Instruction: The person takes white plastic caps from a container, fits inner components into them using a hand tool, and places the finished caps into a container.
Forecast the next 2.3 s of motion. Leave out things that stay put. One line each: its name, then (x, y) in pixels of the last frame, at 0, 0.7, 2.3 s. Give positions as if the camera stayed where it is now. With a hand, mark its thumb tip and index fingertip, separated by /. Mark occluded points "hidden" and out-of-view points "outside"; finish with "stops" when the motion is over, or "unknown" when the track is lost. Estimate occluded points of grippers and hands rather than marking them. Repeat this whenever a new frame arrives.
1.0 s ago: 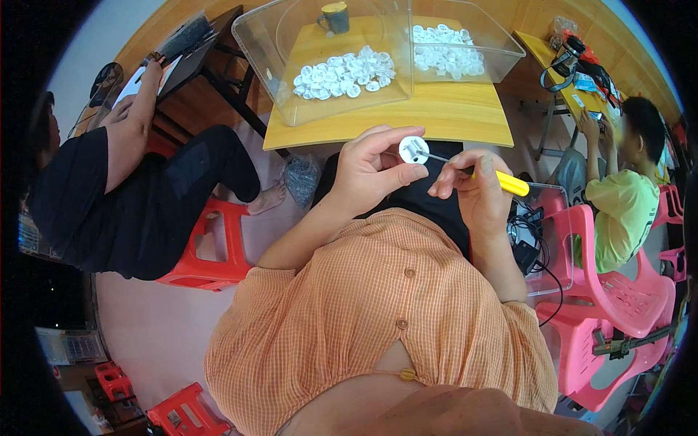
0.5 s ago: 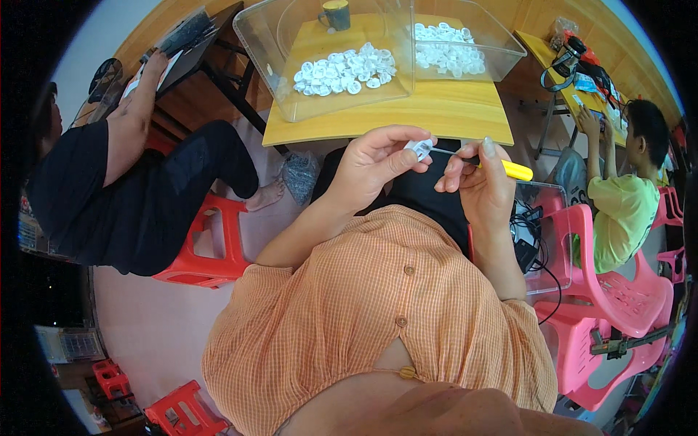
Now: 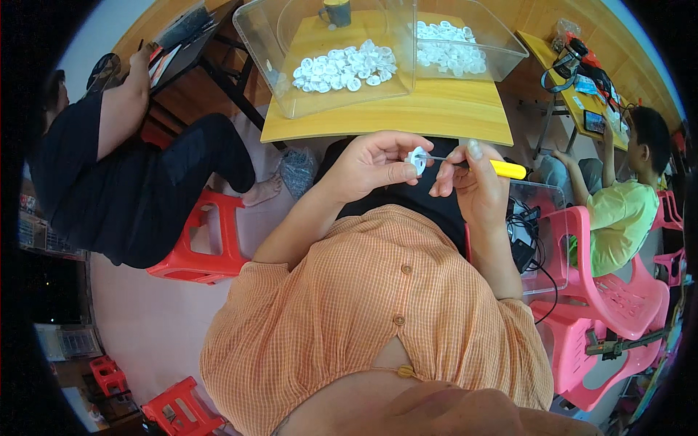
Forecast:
white plastic cap: (417, 160) (414, 154) (431, 131)
yellow-handled screwdriver: (484, 166) (475, 153) (489, 159)
left hand: (412, 171)/(427, 145) (400, 148)/(423, 136) (416, 129)/(434, 115)
right hand: (478, 146)/(451, 158) (466, 146)/(451, 143) (470, 153)/(478, 145)

